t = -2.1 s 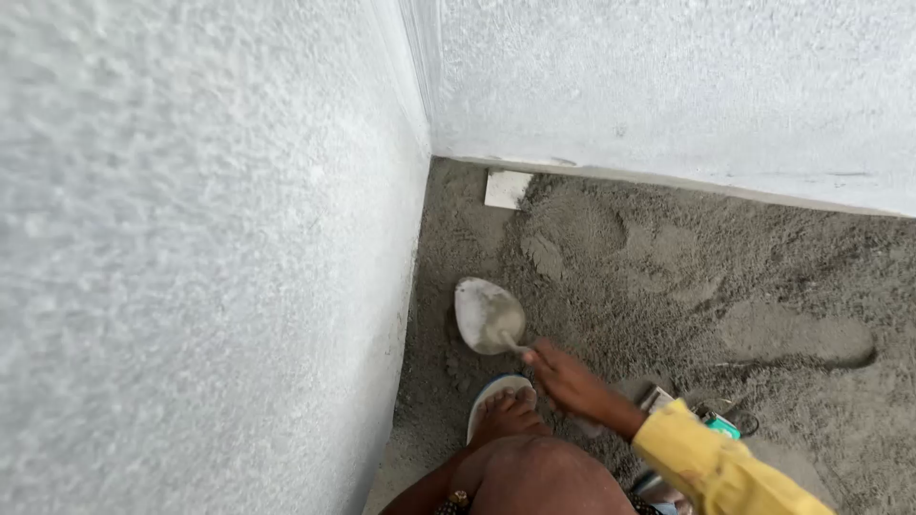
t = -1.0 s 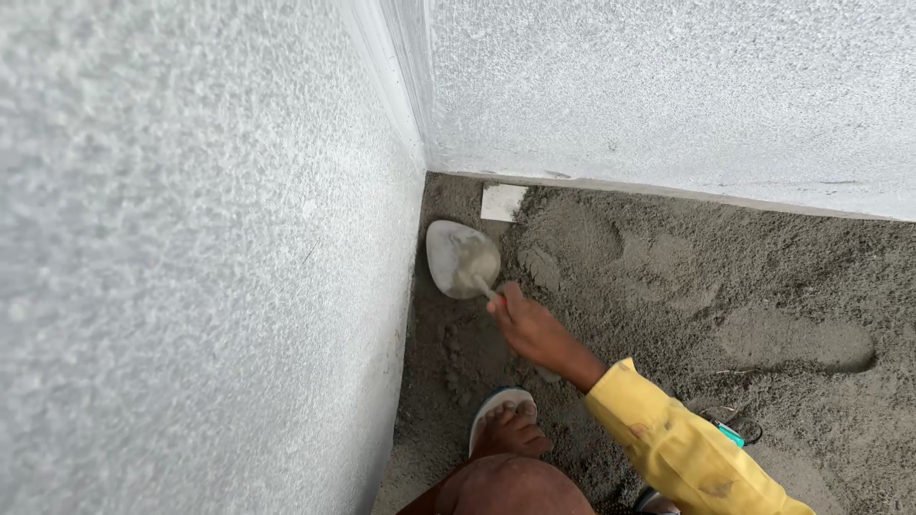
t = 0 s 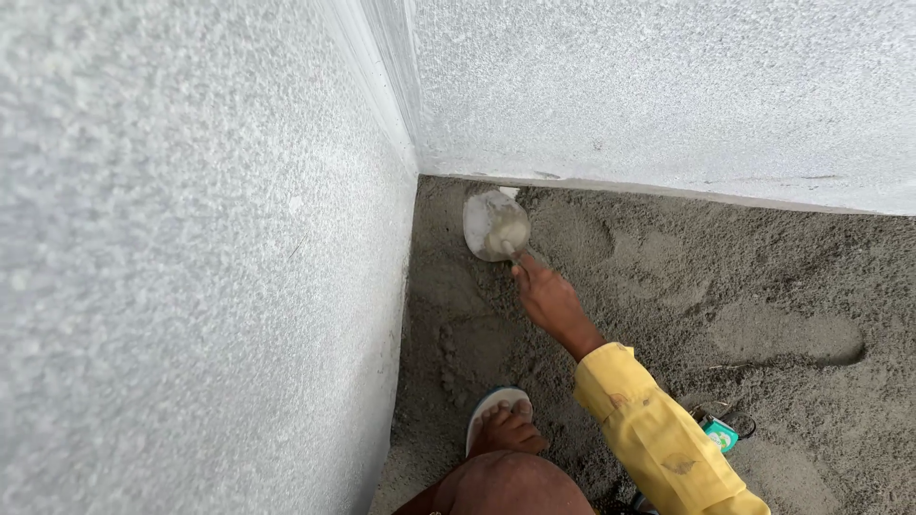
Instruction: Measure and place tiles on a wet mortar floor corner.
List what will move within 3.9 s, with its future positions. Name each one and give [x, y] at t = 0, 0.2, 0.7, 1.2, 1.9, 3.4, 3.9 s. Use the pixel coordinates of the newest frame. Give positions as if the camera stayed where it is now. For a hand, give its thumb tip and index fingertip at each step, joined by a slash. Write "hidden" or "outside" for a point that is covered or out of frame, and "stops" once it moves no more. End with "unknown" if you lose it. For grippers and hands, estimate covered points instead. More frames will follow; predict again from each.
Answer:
steel trowel with orange and grey handle: [499, 232] [539, 257] [540, 236] [501, 244] [574, 267] [527, 257] [501, 250]
left hand: [544, 460]/[539, 447] [541, 452]/[536, 442] [533, 448]/[526, 444] [531, 451]/[530, 444] [524, 468]/[524, 451] [535, 455]/[538, 448] [527, 461]/[533, 455]
right hand: [517, 268]/[517, 254] [546, 303]/[544, 290] [552, 284]/[554, 264] [537, 282]/[532, 254] [595, 319]/[595, 306] [564, 287]/[560, 270] [529, 294]/[519, 264]

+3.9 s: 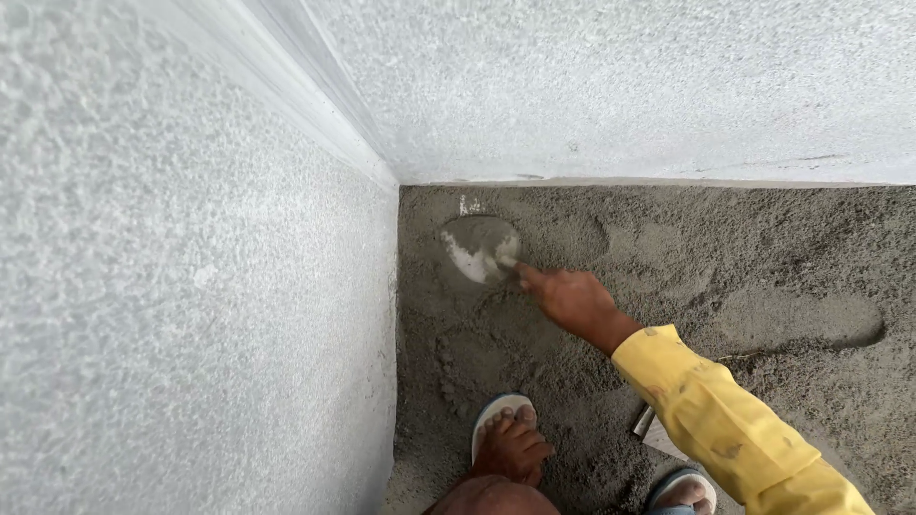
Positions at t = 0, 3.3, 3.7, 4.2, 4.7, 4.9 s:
steel trowel with orange and grey handle: [488, 253] [521, 278] [548, 305] [590, 264] [570, 253] [564, 324]
left hand: [542, 461]/[548, 454] outside [544, 413]/[549, 405] [518, 270]/[520, 232] [511, 264]/[513, 224] [510, 267]/[510, 226]
right hand: [521, 294]/[508, 265] [568, 297]/[554, 292] [593, 330]/[580, 320] [606, 299]/[594, 296] [586, 289]/[579, 287] [593, 339]/[583, 331]

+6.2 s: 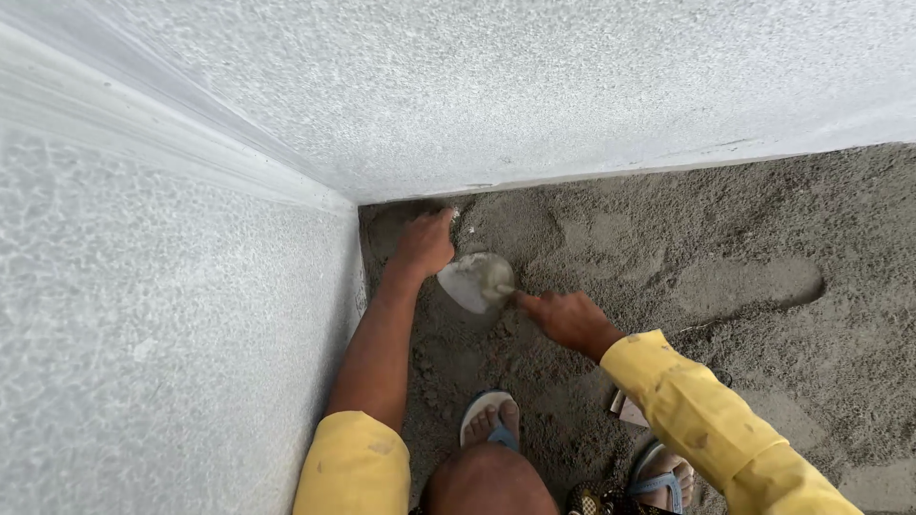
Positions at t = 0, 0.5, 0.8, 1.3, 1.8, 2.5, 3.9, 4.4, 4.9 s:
steel trowel with orange and grey handle: [484, 285] [508, 274] [553, 270] [486, 251] [641, 334] [798, 304] [770, 310] hidden hidden
white square tile piece with ribbed back: [631, 412] [631, 412] [631, 412] [631, 412] [631, 412] [631, 412] [539, 358] outside outside
greyish square tile piece: [597, 402] [597, 402] [597, 402] [597, 402] [597, 402] [597, 402] [547, 380] [415, 465] outside
left hand: [437, 242]/[446, 210] [432, 243]/[445, 209] [433, 228]/[447, 202] [438, 225]/[450, 193] [502, 226]/[451, 190] [560, 390]/[582, 367] [543, 399]/[524, 343] outside outside
right hand: [526, 313]/[510, 282] [544, 308]/[545, 296] [556, 310]/[547, 304] [491, 292]/[491, 284] [661, 388]/[648, 374] [792, 377]/[819, 348] [764, 384]/[770, 374] unknown

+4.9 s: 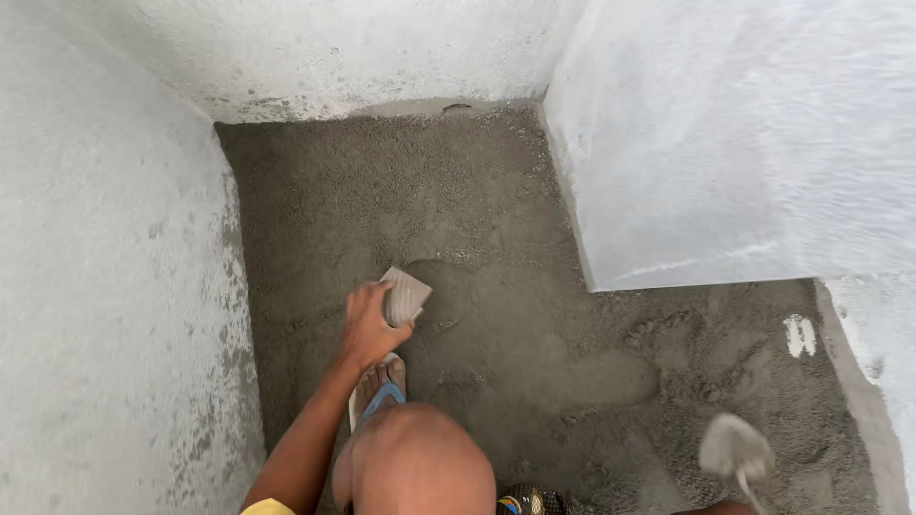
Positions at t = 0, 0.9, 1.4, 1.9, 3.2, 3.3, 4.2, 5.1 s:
steel trowel with orange and grey handle: hidden [583, 325] [582, 322] [534, 308] [467, 144] [445, 148] [496, 136] [493, 128]
green and white tape measure: hidden [639, 296] [623, 291] [589, 256] stops
white square tile piece with ribbed back: [405, 295] [396, 213] [368, 192] [353, 195] [411, 292] stops
greyish square tile piece: [412, 313] hidden hidden hidden [410, 203] stops
left hand: [409, 327]/[388, 283] [394, 245]/[390, 207] [364, 227]/[359, 184] [344, 245]/[341, 194] [387, 317]/[401, 313] [387, 316]/[400, 312] [386, 299]/[406, 295] [372, 337]/[383, 329]

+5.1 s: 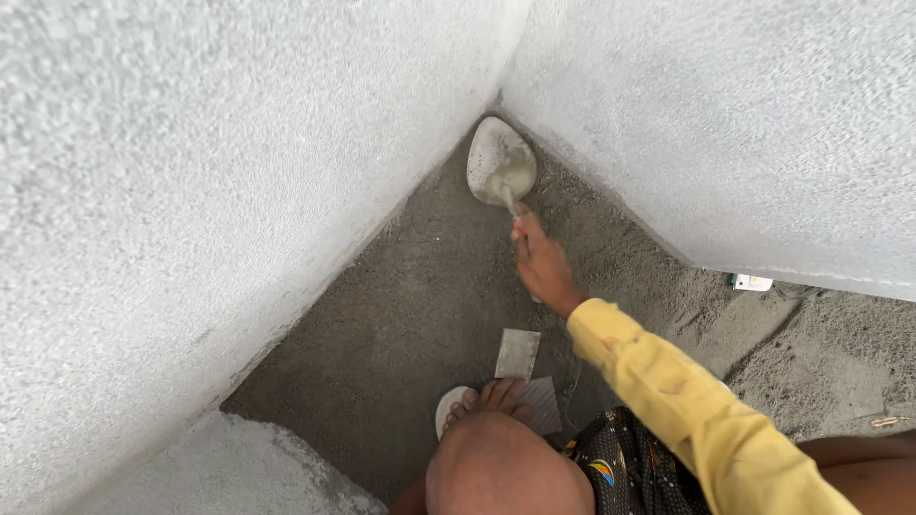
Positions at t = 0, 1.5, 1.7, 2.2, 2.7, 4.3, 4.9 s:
steel trowel with orange and grey handle: [504, 172] [510, 219] [529, 285] [601, 358] stops
white square tile piece with ribbed back: [538, 406] [538, 406] [534, 415] [496, 228] [484, 202] [491, 178] [493, 186]
left hand: [526, 453]/[524, 432] [523, 508]/[504, 485] [519, 461]/[496, 438] [456, 232]/[483, 219] [488, 227]/[477, 212] [498, 215]/[483, 179] [502, 218]/[485, 184]
right hand: [514, 233]/[516, 207] [515, 279]/[514, 258] [572, 337]/[558, 309] [689, 456]/[668, 403] [697, 461]/[681, 406] [680, 443]/[652, 418] unknown

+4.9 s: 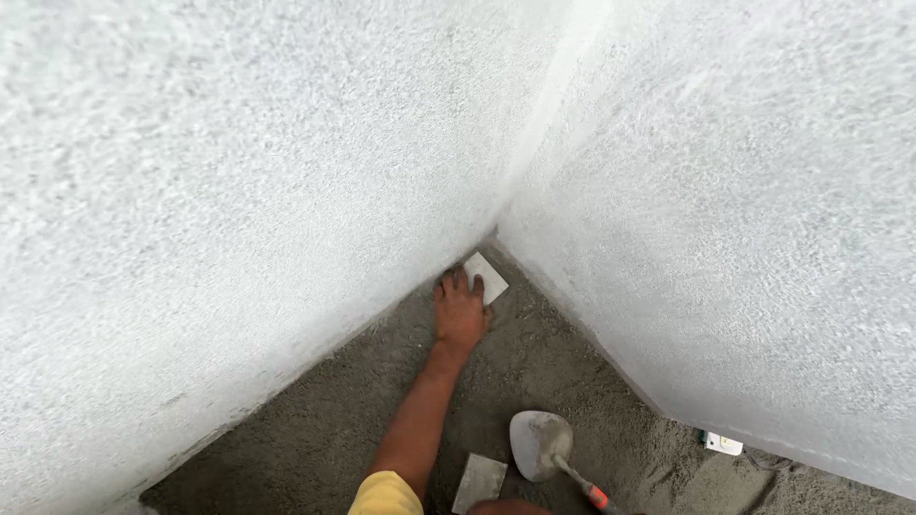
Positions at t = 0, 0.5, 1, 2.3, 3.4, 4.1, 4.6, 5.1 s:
green and white tape measure: [723, 443] [723, 443] [726, 440] outside hidden outside [703, 463] [656, 462]
left hand: [486, 308]/[475, 276] [487, 318]/[482, 284] [460, 420]/[470, 397] [614, 506]/[602, 476] [442, 318]/[452, 310] [456, 292]/[454, 290] [453, 260]/[447, 257] [452, 252]/[446, 257]

